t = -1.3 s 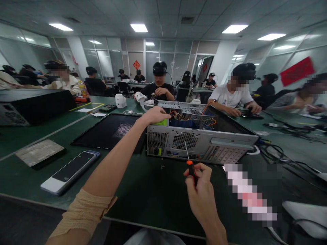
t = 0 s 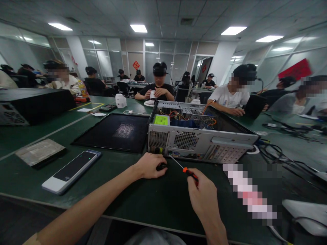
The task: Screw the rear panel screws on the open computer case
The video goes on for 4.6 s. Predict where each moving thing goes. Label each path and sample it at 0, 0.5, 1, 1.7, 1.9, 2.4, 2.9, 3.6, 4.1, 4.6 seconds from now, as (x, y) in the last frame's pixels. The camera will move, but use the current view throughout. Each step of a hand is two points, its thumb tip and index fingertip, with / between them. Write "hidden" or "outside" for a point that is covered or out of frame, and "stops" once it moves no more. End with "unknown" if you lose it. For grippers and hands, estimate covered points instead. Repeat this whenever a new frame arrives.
orange and black screwdriver: (186, 171) (182, 168) (180, 170) (179, 171) (178, 172) (177, 175) (170, 181) (163, 180) (164, 177) (165, 177)
small metal screw: hidden hidden (164, 150) (162, 153) (161, 153) (160, 158) (158, 157) (157, 158) (154, 146) (155, 148)
left hand: (165, 169)/(165, 165) (167, 158)/(167, 158) (163, 151)/(164, 147) (162, 153)/(162, 150) (162, 155)/(162, 152) (159, 158)/(161, 157) (159, 155)/(159, 156) (158, 155)/(158, 157) (150, 141)/(163, 159) (154, 144)/(160, 151)
right hand: (192, 175)/(185, 170) (187, 176)/(183, 164) (185, 178)/(181, 170) (185, 179)/(180, 172) (184, 179)/(178, 172) (182, 181)/(177, 175) (168, 204)/(162, 185) (163, 216)/(159, 192) (163, 208)/(158, 193) (164, 209)/(158, 193)

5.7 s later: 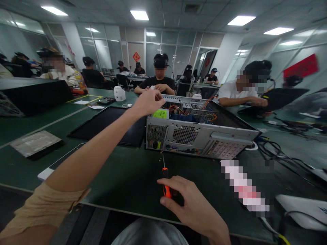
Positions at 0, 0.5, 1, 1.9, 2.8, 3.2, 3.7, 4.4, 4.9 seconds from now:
orange and black screwdriver: (166, 174) (166, 171) (164, 171) (166, 171) (163, 169) (161, 169) (163, 170) (160, 171) (160, 171)
left hand: (164, 102)/(163, 102) (174, 119)/(167, 115) (174, 118)/(165, 111) stops
right hand: (162, 200)/(157, 183) (162, 191)/(158, 178) (161, 192)/(157, 177) (165, 195)/(164, 172) (163, 191)/(162, 178) (163, 189)/(156, 177) (158, 190)/(158, 177) (157, 197)/(154, 184) (156, 192)/(153, 181)

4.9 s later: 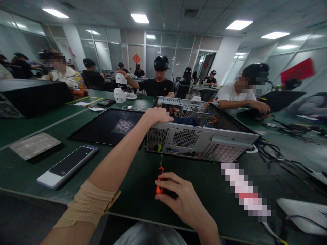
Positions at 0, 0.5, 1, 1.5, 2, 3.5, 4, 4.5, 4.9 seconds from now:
right hand: (157, 196)/(153, 185) (154, 199)/(153, 188) (155, 197)/(152, 181) (154, 198)/(154, 178) (157, 195)/(152, 185) (163, 198)/(158, 191) (156, 195)/(158, 176) (159, 197)/(155, 182) (155, 199)/(155, 190)

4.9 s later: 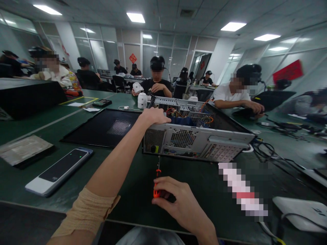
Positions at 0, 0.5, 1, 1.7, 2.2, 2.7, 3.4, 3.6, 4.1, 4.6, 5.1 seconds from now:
right hand: (153, 203)/(153, 194) (154, 201)/(152, 191) (154, 203)/(154, 194) (153, 201)/(152, 183) (158, 197)/(156, 189) (155, 202)/(149, 193) (153, 201)/(151, 185) (155, 202)/(150, 191) (153, 204)/(152, 187) (152, 202)/(149, 191) (153, 195)/(149, 184)

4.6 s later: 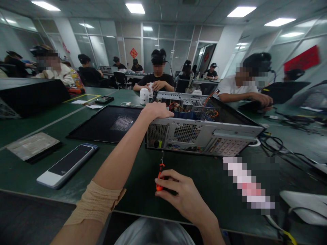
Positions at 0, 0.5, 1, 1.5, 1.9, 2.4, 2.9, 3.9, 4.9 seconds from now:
right hand: (157, 195)/(153, 184) (158, 187)/(154, 178) (161, 193)/(154, 187) (161, 193)/(157, 186) (151, 195)/(154, 179) (152, 189)/(153, 181) (154, 198)/(158, 181) (159, 195)/(159, 187) (162, 192)/(158, 189)

